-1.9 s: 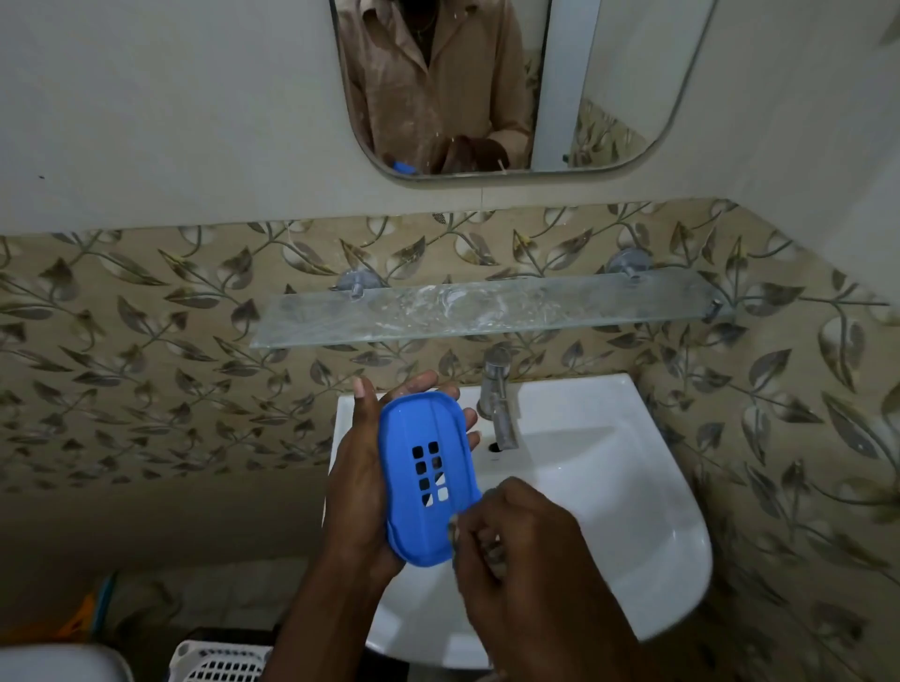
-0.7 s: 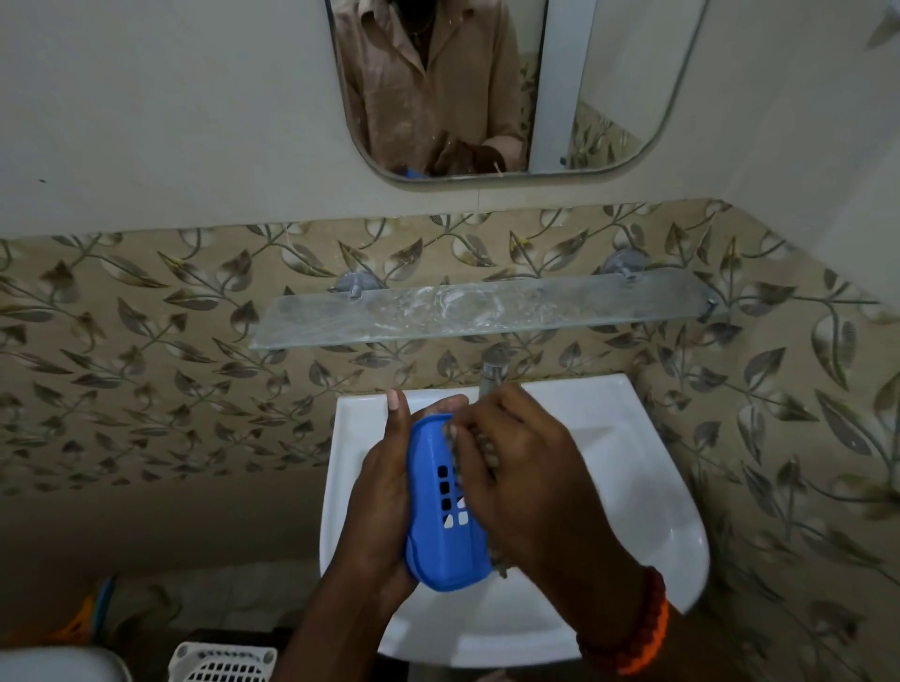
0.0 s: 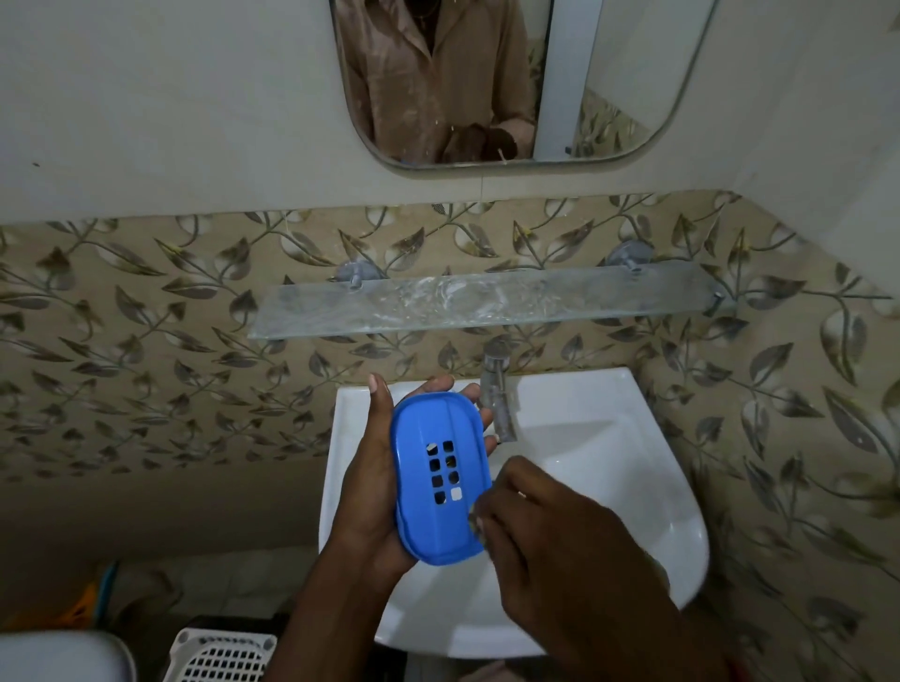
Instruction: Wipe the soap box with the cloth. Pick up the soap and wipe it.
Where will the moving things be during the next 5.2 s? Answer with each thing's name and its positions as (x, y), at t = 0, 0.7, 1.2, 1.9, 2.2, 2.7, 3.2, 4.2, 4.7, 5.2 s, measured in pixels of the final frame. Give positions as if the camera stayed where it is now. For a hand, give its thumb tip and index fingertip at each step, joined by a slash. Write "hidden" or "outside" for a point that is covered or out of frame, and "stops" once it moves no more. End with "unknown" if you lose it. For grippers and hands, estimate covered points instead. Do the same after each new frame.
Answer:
blue slotted soap box base: (442, 477) (448, 464) (477, 502) (447, 504) (447, 487) (450, 489) (446, 480) (356, 545) (366, 534) (421, 570)
white soap box lid with printed logo: hidden hidden (418, 399) (418, 399) (418, 399) (418, 399) (418, 399) (418, 399) (390, 456) (437, 516)
brown checked cloth: (480, 525) (534, 584) (545, 533) (545, 529) (444, 506) (479, 474) (456, 554) (457, 472) (476, 493) (545, 518)
left hand: (378, 382)/(453, 384) (403, 391)/(455, 415) (464, 428)/(495, 440) (406, 421)/(468, 415) (406, 408)/(473, 402) (406, 409)/(474, 401) (396, 405)/(461, 394) (330, 491)/(395, 490) (333, 453)/(395, 470) (410, 464)/(461, 465)
right hand: (471, 528)/(466, 516) (510, 500)/(511, 507) (524, 426)/(521, 435) (513, 462)/(509, 439) (433, 512)/(419, 497) (464, 459)/(461, 439) (437, 533)/(437, 513) (441, 392)/(458, 407) (419, 419)/(440, 443) (460, 431)/(493, 458)

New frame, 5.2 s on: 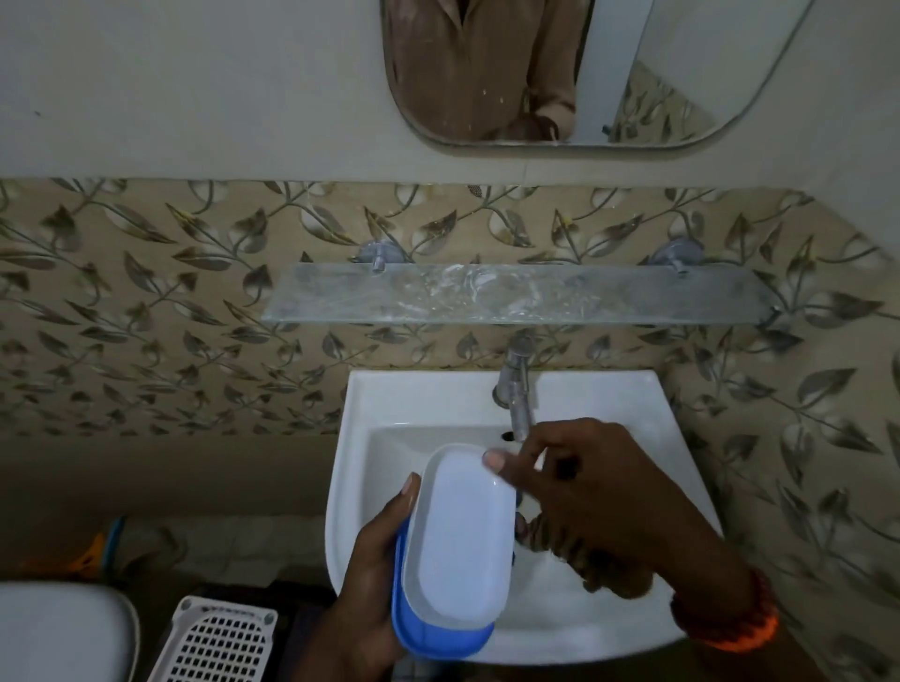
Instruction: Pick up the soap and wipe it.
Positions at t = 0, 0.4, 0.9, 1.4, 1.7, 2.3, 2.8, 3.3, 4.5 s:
blue slotted soap box base: (439, 591) (455, 577) (455, 566) (438, 541) (452, 559) (447, 522) (472, 547) (473, 596) (485, 618)
white soap box lid with printed logo: (460, 536) (468, 530) (470, 517) (471, 503) (480, 515) (489, 486) (516, 503) (508, 493) (519, 526)
brown checked cloth: (584, 555) (513, 543) (494, 557) (477, 570) (553, 480) (510, 634) (576, 643) (611, 652) (615, 535)
left hand: (435, 480)/(483, 475) (440, 472)/(476, 465) (461, 463)/(498, 477) (456, 455)/(478, 448) (468, 472)/(497, 466) (466, 445)/(479, 437) (491, 484)/(508, 447) (496, 607)/(500, 470) (508, 658)/(536, 514)
right hand: (494, 451)/(524, 478) (489, 488)/(481, 470) (475, 522)/(459, 524) (475, 552)/(467, 538) (508, 517)/(509, 496) (479, 539)/(461, 546) (507, 568)/(510, 556) (533, 599)/(556, 578) (592, 503)/(578, 481)

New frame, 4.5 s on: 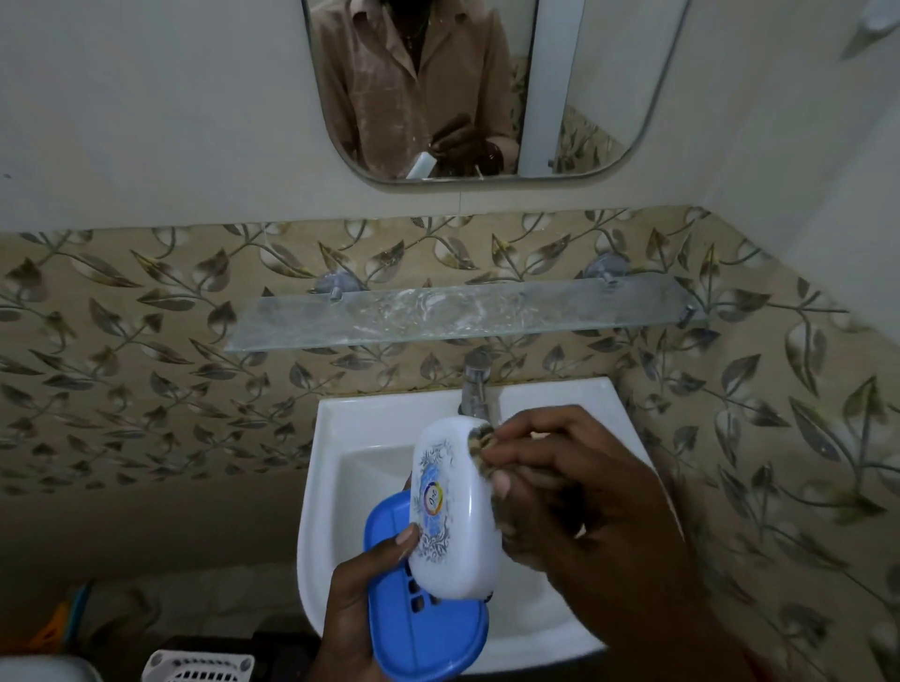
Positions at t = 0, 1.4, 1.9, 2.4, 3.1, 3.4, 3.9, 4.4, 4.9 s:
blue slotted soap box base: (423, 589) hidden (453, 550) (450, 564) (420, 559) (453, 550) (433, 556) (452, 581) (436, 581)
white soap box lid with printed logo: (453, 506) hidden (498, 502) (493, 464) (465, 471) (450, 453) (445, 460) (503, 457) (475, 460)
brown checked cloth: (527, 499) hidden (555, 601) (526, 579) (545, 579) (499, 505) (501, 546) (549, 569) (536, 562)

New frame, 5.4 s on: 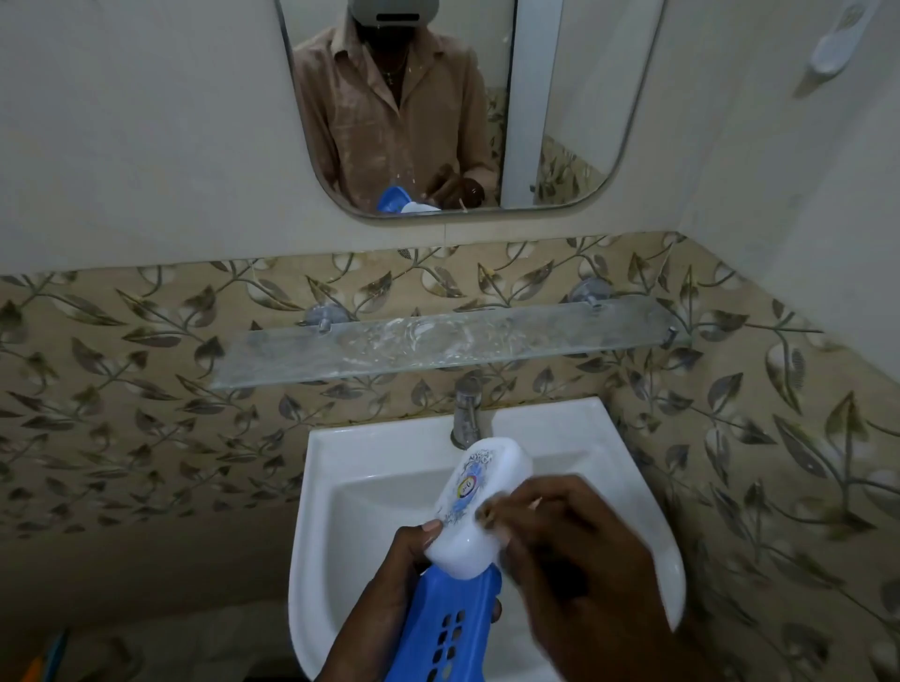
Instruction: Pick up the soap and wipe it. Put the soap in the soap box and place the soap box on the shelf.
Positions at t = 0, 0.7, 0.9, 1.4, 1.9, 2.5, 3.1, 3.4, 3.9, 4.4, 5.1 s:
blue slotted soap box base: (446, 637) (417, 614) (432, 606) (427, 628) (410, 652) (447, 653) (448, 653) (434, 655) (419, 620) (397, 557) (415, 599)
white soap box lid with printed logo: (478, 506) (468, 507) (436, 513) (449, 541) (445, 578) (470, 584) (453, 570) (466, 574) (449, 527) (468, 551) (449, 586)
brown checked cloth: (541, 555) (548, 594) (515, 607) (533, 564) (537, 614) (514, 595) (502, 606) (540, 615) (535, 604) (546, 645) (516, 665)
left hand: (448, 525)/(499, 560) (413, 511)/(456, 517) (423, 488)/(449, 501) (432, 517)/(463, 516) (461, 560)/(462, 545) (432, 506)/(464, 505) (448, 537)/(460, 512) (435, 523)/(442, 496) (413, 483)/(427, 462) (329, 466)/(370, 479) (379, 499)/(424, 527)
right hand: (507, 528)/(490, 511) (535, 498)/(526, 458) (471, 569)/(499, 542) (524, 491)/(511, 476) (502, 531)/(489, 523) (469, 500)/(458, 501) (470, 520)/(463, 530) (498, 494)/(496, 491) (439, 598)/(456, 460) (454, 571)/(462, 491) (424, 606)/(448, 515)

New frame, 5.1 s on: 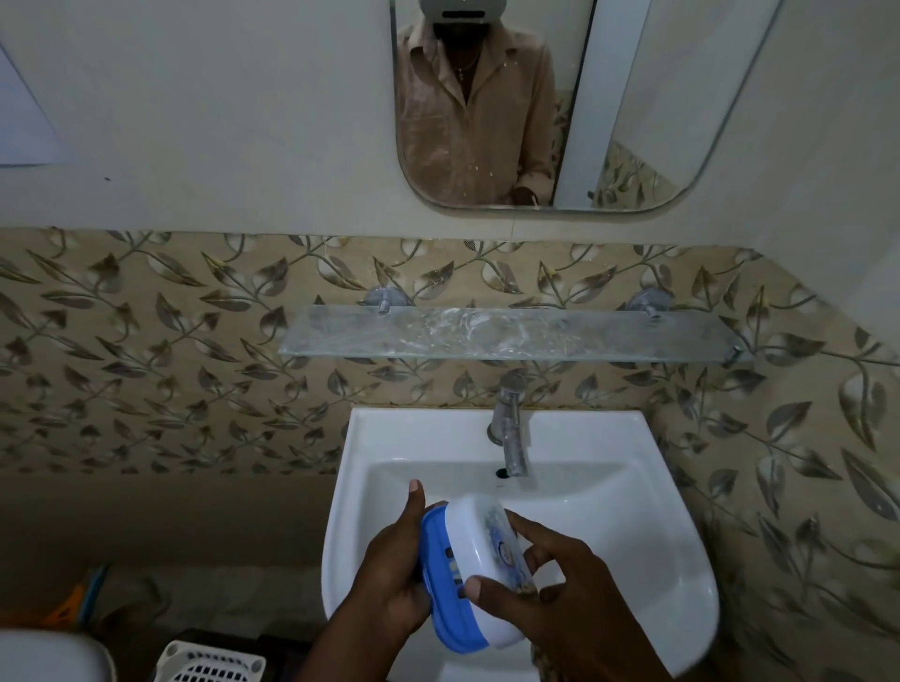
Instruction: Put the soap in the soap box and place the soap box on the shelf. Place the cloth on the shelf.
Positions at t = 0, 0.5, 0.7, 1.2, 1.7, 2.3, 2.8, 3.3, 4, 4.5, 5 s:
blue slotted soap box base: (450, 578) (454, 530) (452, 521) (459, 521) (464, 525) (508, 407) (523, 326) (513, 331) stops
white soap box lid with printed logo: (489, 568) (490, 518) (481, 507) (476, 499) (480, 504) (519, 386) (524, 301) (514, 306) stops
brown checked cloth: (551, 654) (562, 637) (563, 628) (559, 623) (562, 628) (593, 530) (610, 413) (595, 414) (558, 411) (482, 487) (472, 543)
left hand: (425, 477)/(463, 512) (433, 458)/(488, 484) (423, 446)/(491, 470) (427, 437)/(488, 461) (443, 444)/(494, 465) (496, 382)/(485, 355) (524, 318)/(496, 282) (518, 322)/(489, 294) (588, 470)/(572, 431) (483, 423)/(491, 438) (443, 490)/(443, 508)
right hand: (466, 582)/(492, 502) (467, 528)/(496, 469) (459, 516)/(489, 473) (455, 514)/(495, 476) (457, 517)/(489, 470) (536, 431)/(551, 387) (538, 327)/(553, 300) (528, 335)/(555, 300) (581, 310)/(561, 317) (494, 467)/(499, 422) (480, 530)/(462, 498)

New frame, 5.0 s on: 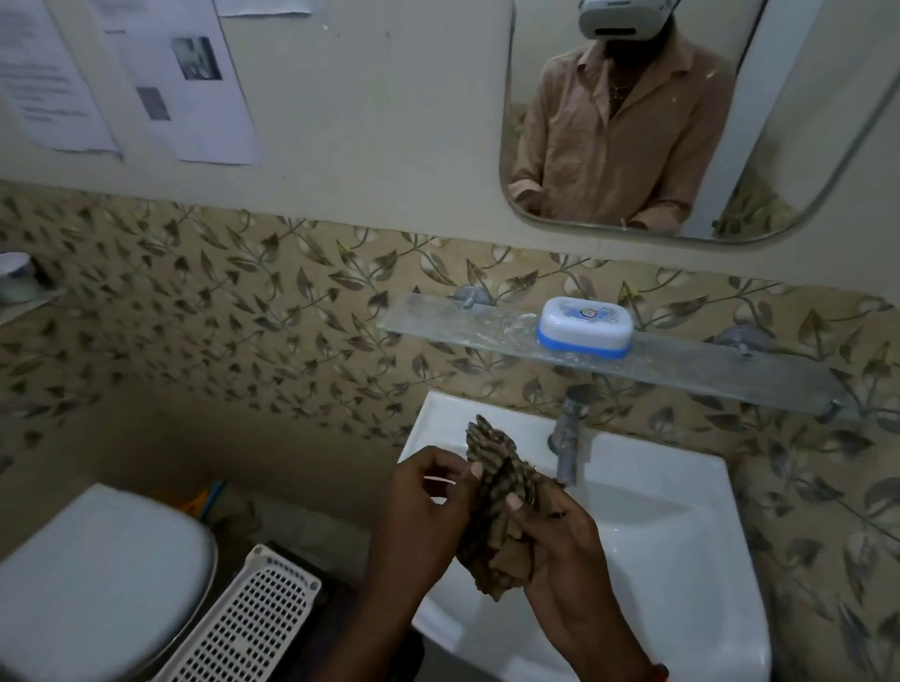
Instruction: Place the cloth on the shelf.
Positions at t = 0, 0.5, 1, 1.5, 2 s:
brown checked cloth: (496, 509) (434, 570) (239, 645) (215, 642) (233, 645)
left hand: (479, 457)/(477, 473) (384, 517)/(398, 544) (184, 658)/(213, 636) outside/(164, 656) outside/(197, 663)
right hand: (505, 501)/(496, 473) (464, 541)/(432, 534) (280, 606)/(254, 588) (258, 594)/(235, 587) (270, 601)/(245, 605)

